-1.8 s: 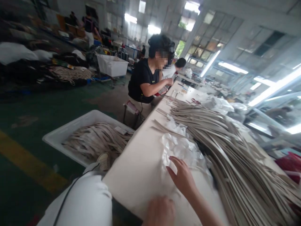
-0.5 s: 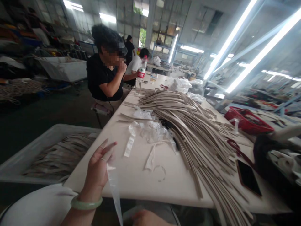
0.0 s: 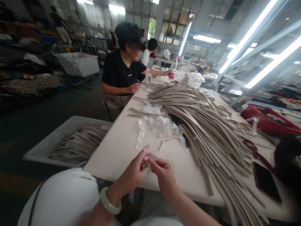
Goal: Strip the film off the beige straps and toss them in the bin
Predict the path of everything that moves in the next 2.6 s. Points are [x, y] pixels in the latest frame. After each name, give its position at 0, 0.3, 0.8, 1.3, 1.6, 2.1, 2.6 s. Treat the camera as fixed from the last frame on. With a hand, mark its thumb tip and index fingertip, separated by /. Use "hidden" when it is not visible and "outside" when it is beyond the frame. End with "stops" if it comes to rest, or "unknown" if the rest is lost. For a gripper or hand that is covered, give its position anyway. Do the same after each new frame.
beige strap: hidden hidden hidden [171, 151] [165, 146] [158, 147] [155, 150]
translucent film strip: [147, 164] [147, 163] [140, 179] [132, 189] [128, 194] [128, 195] hidden
left hand: [152, 164]/[149, 145] [152, 159]/[151, 159] [154, 164]/[151, 154] [153, 169]/[149, 169] [148, 172]/[144, 171] [145, 172]/[144, 170] [143, 171]/[142, 169]
right hand: [149, 159]/[147, 163] [149, 165]/[149, 169] [196, 159]/[199, 159] [164, 170]/[166, 169] [152, 162]/[153, 161] [145, 166]/[147, 166] [142, 165]/[145, 164]

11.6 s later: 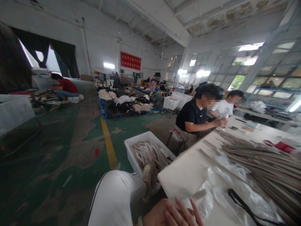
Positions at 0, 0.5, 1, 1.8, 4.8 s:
beige strap: hidden [193, 188] [212, 196] [210, 212] hidden
black strap loop: [245, 206] [245, 206] [245, 206] [245, 206] outside
crumpled pile of film: [230, 191] [230, 191] [230, 191] [230, 191] [250, 208]
left hand: [186, 211]/[183, 199] [184, 207]/[179, 195] [184, 196]/[182, 187] outside [206, 211]/[214, 218]

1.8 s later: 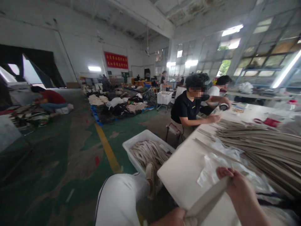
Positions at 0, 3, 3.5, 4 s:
translucent film strip: [206, 175] [206, 175] [216, 180] [216, 166]
black strap loop: [273, 200] [270, 217] [292, 213] [280, 197]
crumpled pile of film: [235, 166] [246, 187] [253, 187] [249, 173]
left hand: [197, 224]/[193, 224] [207, 198]/[215, 203] [213, 191]/[214, 196] [211, 177]/[208, 179]
right hand: [227, 169]/[235, 172] outside outside/[288, 215] [284, 217]/[274, 205]

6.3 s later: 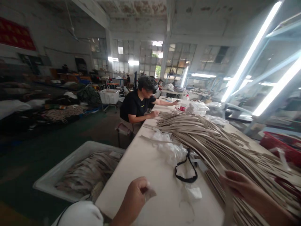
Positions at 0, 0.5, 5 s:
beige strap: hidden [179, 169] [147, 167]
left hand: [157, 189]/[147, 198] [156, 190]/[149, 198] [133, 172]/[136, 177]

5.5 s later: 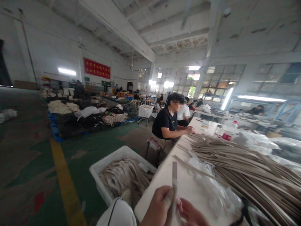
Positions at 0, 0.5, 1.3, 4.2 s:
beige strap: [174, 191] [196, 196] outside [140, 161]
left hand: [177, 190]/[180, 205] [188, 205]/[187, 215] [177, 192]/[177, 194] unknown

